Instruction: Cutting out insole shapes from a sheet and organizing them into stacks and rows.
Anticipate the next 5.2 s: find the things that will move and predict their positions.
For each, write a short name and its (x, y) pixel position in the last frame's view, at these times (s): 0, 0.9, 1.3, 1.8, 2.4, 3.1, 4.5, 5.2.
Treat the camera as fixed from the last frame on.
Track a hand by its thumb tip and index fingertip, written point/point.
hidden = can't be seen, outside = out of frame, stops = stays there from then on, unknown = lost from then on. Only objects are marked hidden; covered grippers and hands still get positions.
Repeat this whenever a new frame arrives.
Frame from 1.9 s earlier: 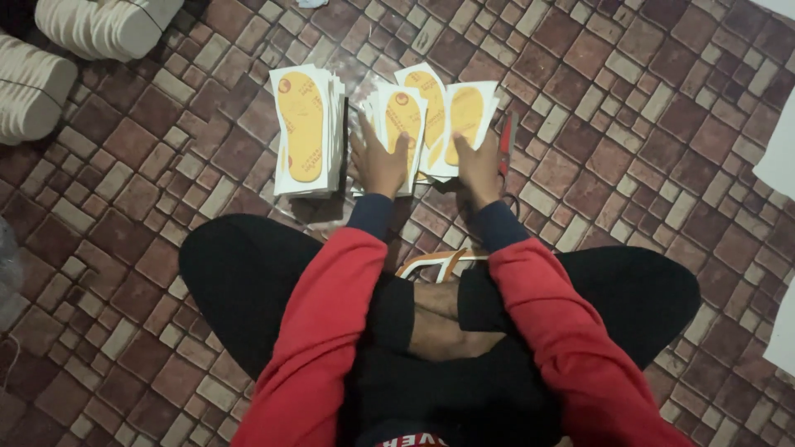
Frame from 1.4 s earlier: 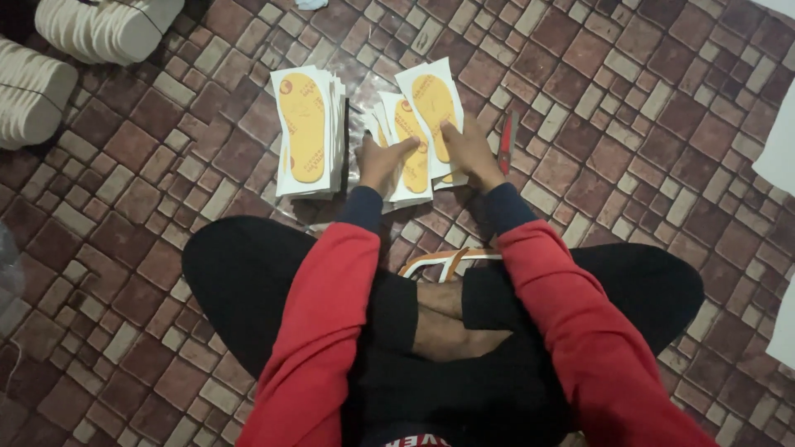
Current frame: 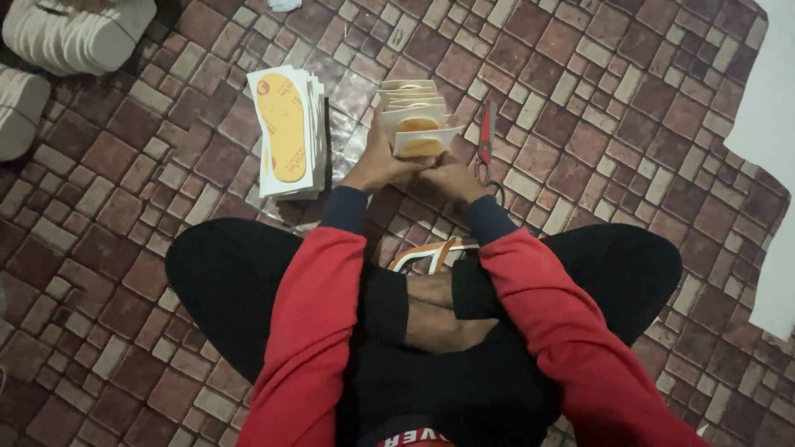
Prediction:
large stack of yellow insoles on white backing: (288, 132) (288, 132) (288, 132) (288, 132) (332, 130) (399, 131) (426, 85) (405, 134)
smaller stack of yellow insoles on white backing: (416, 119) (404, 130) (389, 118) (286, 115) (384, 116) hidden hidden hidden
left hand: (440, 170)/(396, 97) (423, 130)/(394, 116) (411, 101)/(390, 117) (208, 76)/(266, 108) (333, 106)/(289, 125) (397, 129)/(359, 112) (391, 115)/(353, 75) (402, 126)/(348, 120)
right hand: (420, 164)/(411, 166) (409, 159)/(424, 123) (381, 132)/(388, 111) (242, 124)/(280, 109) (369, 118)/(390, 97) (423, 124)/(457, 110) (444, 124)/(468, 121) (436, 130)/(463, 120)

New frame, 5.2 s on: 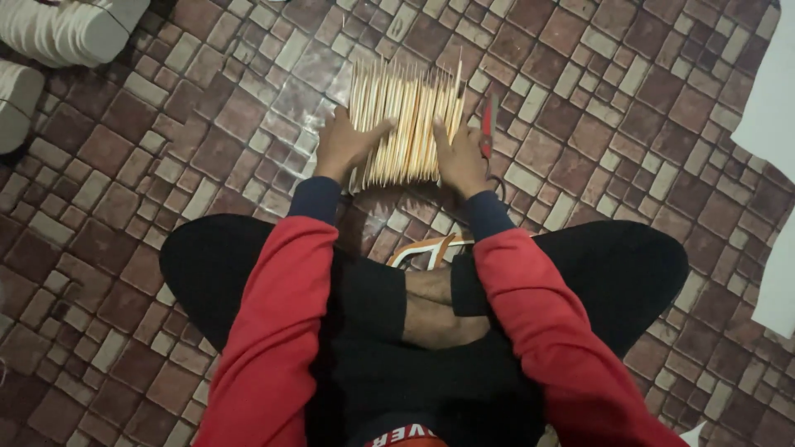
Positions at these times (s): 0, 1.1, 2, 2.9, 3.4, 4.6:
large stack of yellow insoles on white backing: (404, 128) (159, 107) (194, 173) (202, 171) (204, 176) (215, 181)
left hand: (399, 120)/(345, 114) (152, 106)/(119, 113) (179, 170)/(150, 193) (193, 165)/(154, 180) (196, 180)/(150, 191) (180, 217)/(183, 206)
right hand: (435, 124)/(463, 113) (152, 76)/(197, 57) (180, 152)/(226, 140) (206, 146)/(255, 128) (214, 148)/(253, 115) (243, 144)/(274, 135)

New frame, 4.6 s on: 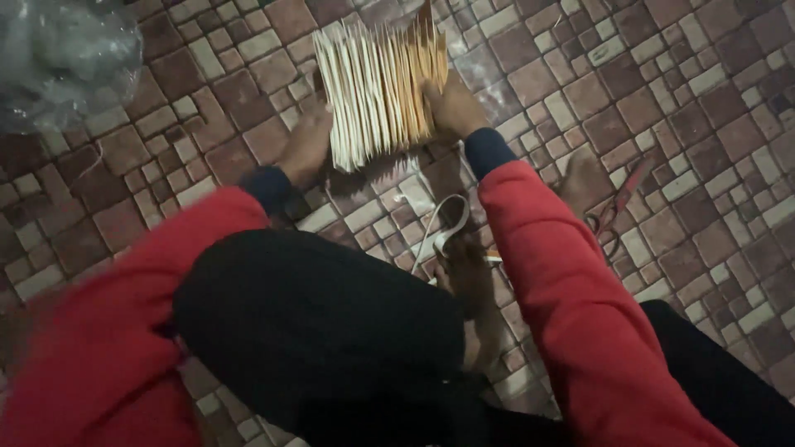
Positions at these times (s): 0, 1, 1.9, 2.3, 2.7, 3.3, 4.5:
large stack of yellow insoles on white backing: (380, 92) (359, 92) (388, 78) (518, 76) stops
left hand: (331, 107)/(331, 98) (338, 218)/(314, 179) outside outside outside outside outside
right hand: (423, 74)/(440, 81) (431, 67)/(439, 73) (433, 37)/(437, 26) outside outside outside outside

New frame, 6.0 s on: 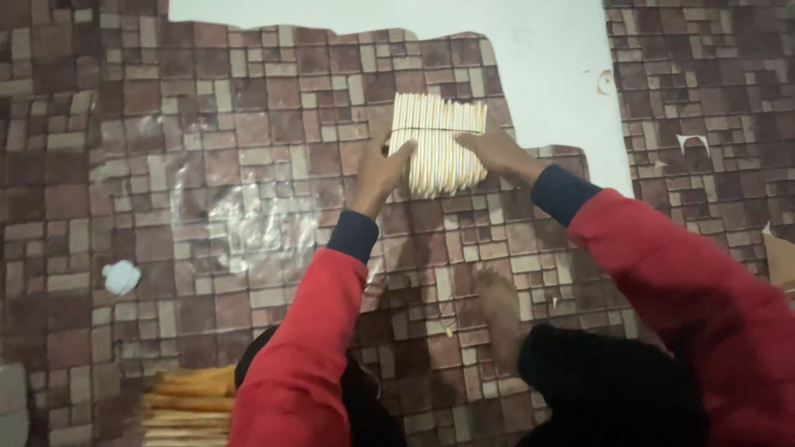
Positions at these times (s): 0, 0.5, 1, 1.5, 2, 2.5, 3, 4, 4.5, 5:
bundle of cut white and yellow insoles: (437, 143) (458, 162) (499, 145) (489, 165) (473, 175) (472, 174) (474, 176) (465, 181) (473, 178) (476, 177)
black rubber band: (437, 129) (473, 145) (507, 160) (492, 172) (480, 182) (477, 184) (482, 210) (510, 220) (522, 225) hidden
left hand: (418, 135)/(393, 124) (427, 131)/(411, 149) (465, 89)/(457, 128) (492, 121)/(466, 161) (485, 155)/(445, 169) (489, 154)/(445, 171) (486, 158)/(451, 172) (472, 160)/(438, 172) (487, 158)/(448, 170) (481, 150)/(435, 155)
right hand: (453, 136)/(467, 119) (497, 150)/(490, 140) (505, 157)/(515, 139) (486, 172)/(490, 165) (482, 188)/(486, 181) (481, 190)/(487, 195) (485, 213)/(506, 222) (523, 252)/(534, 254) (516, 205)/(520, 201) (520, 229)/(521, 232)

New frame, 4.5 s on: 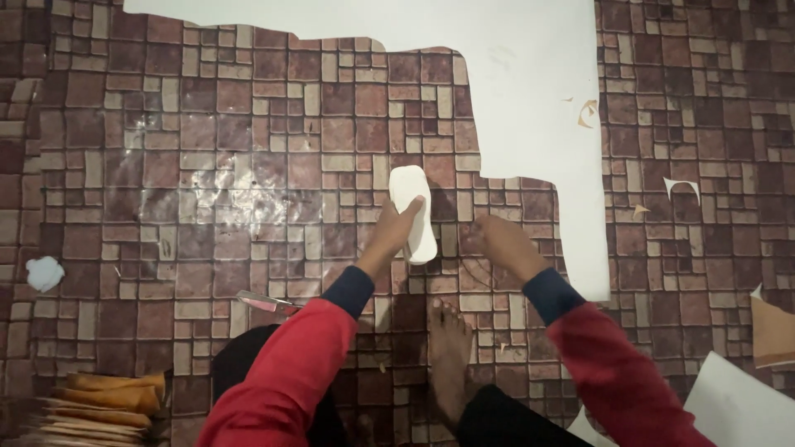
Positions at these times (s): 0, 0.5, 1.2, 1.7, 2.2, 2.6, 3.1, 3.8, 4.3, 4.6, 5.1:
bundle of cut white and yellow insoles: (414, 214) (412, 215) (409, 217) (408, 215) (413, 214) (406, 209) (409, 214) (420, 211) (443, 180) (424, 182) (411, 187)
black rubber band: (477, 263) hidden hidden (278, 223) stops
left hand: (426, 196)/(394, 200) (415, 188)/(377, 185) (340, 195)/(340, 183) (404, 208)/(384, 205) (429, 208)/(400, 215) (413, 203)/(387, 206) (344, 212)/(315, 217) (402, 199)/(399, 224) (426, 178)/(416, 160) (422, 184)/(392, 161) (430, 184)/(406, 182)
right hand: (469, 243)/(477, 238) (475, 267)/(477, 270) (394, 196)/(395, 179) (397, 229)/(418, 176) (410, 223)/(424, 192) (396, 218)/(413, 193) (387, 228)/(425, 182) (405, 223)/(435, 176) (451, 181)/(437, 173) (437, 184)/(432, 166) (434, 192)/(427, 168)

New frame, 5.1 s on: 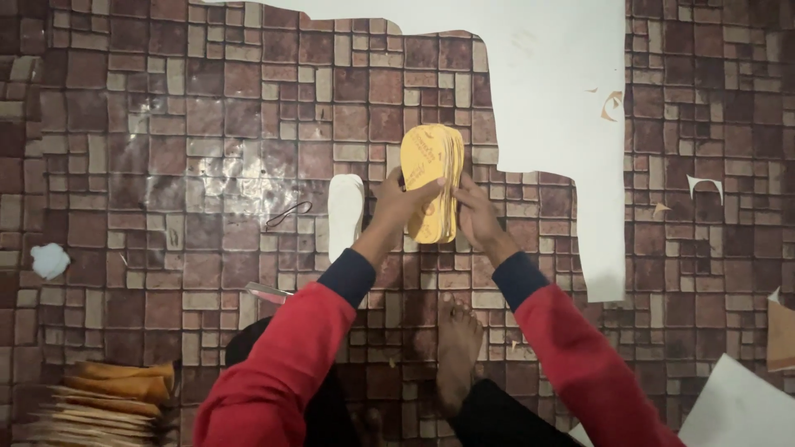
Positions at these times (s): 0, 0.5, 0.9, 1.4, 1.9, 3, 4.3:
bundle of cut white and yellow insoles: (431, 181) (465, 187) (451, 188) (440, 184) (443, 177) (436, 189) (445, 248)
small stack of yellow insoles: hidden (407, 209) (398, 228) (391, 232) stops
single yellow insole: hidden hidden hidden hidden hidden (461, 226) (467, 192)
left hand: (453, 181)/(426, 176) (424, 211)/(392, 201) (424, 203)/(388, 175) (435, 162)/(431, 142) (432, 168)/(425, 144) (443, 184)/(441, 184) (456, 183)/(454, 169)
right hand: (454, 187)/(447, 162) (472, 186)/(472, 169) (467, 184)/(476, 163) (435, 204)/(468, 155) (448, 198)/(470, 159) (484, 190)/(487, 171) (447, 234)/(470, 193)

